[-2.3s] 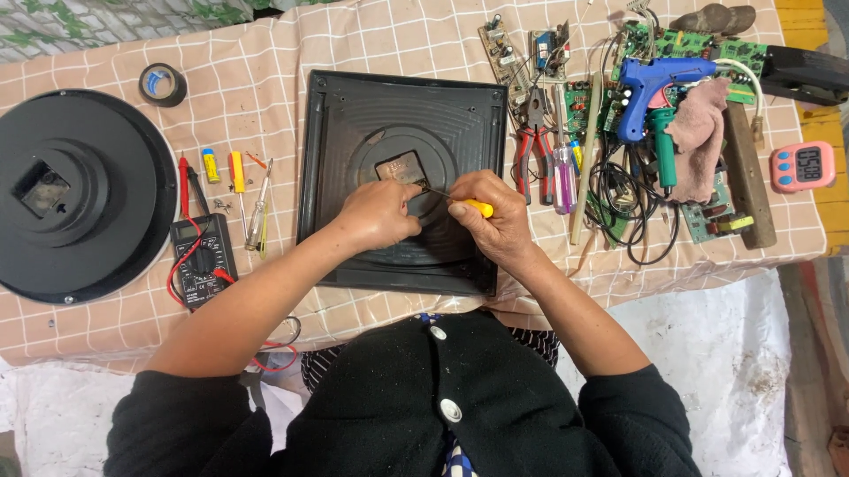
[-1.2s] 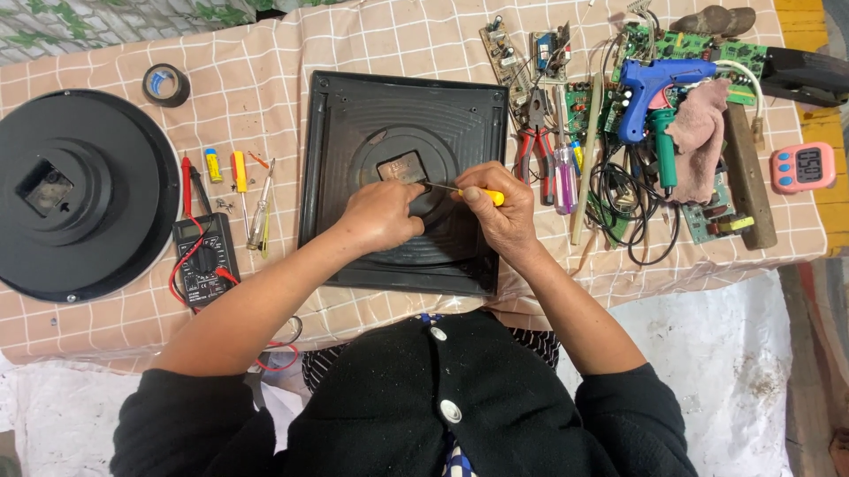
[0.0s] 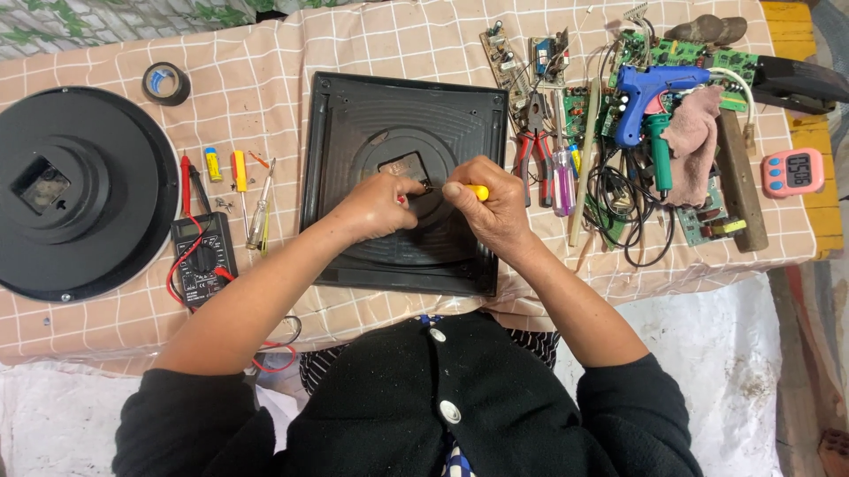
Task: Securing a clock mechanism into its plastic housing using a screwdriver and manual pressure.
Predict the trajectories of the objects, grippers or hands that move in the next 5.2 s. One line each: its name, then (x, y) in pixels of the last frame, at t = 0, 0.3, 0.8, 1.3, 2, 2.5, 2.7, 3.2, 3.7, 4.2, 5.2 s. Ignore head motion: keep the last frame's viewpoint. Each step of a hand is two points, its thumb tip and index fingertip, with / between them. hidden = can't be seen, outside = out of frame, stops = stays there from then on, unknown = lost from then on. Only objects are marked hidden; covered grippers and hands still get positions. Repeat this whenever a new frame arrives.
yellow-handled screwdriver: (467, 191) (464, 182) (476, 189) (467, 197) (467, 209) (469, 208) (470, 206) (474, 208) (469, 246) (523, 231) (511, 239)
left hand: (411, 223)/(425, 194) (417, 208)/(425, 188) (410, 214)/(421, 191) (410, 224)/(420, 197) (415, 223)/(419, 186) (417, 222)/(417, 188) (418, 221)/(416, 189) (416, 227)/(418, 185) (413, 243)/(425, 199) (414, 234)/(423, 199) (434, 212)/(425, 204)
right hand: (446, 181)/(448, 191) (442, 170)/(447, 187) (458, 180)/(458, 193) (450, 191)/(451, 195) (450, 207)/(450, 204) (454, 207)/(452, 203) (455, 203)/(454, 201) (460, 203)/(456, 203) (451, 261)/(451, 238) (502, 240)/(508, 221) (495, 242)/(502, 216)

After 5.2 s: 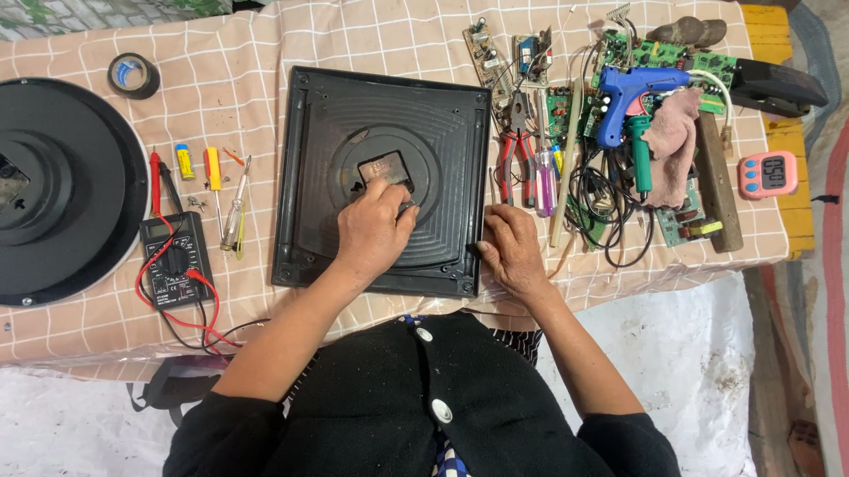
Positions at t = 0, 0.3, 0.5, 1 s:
left hand: (416, 211)/(406, 203) (415, 211)/(407, 206) (417, 210)/(409, 205) (422, 232)/(419, 232)
right hand: (478, 242)/(485, 215) (476, 244)/(484, 218) (484, 239)/(491, 216) (422, 245)/(424, 223)

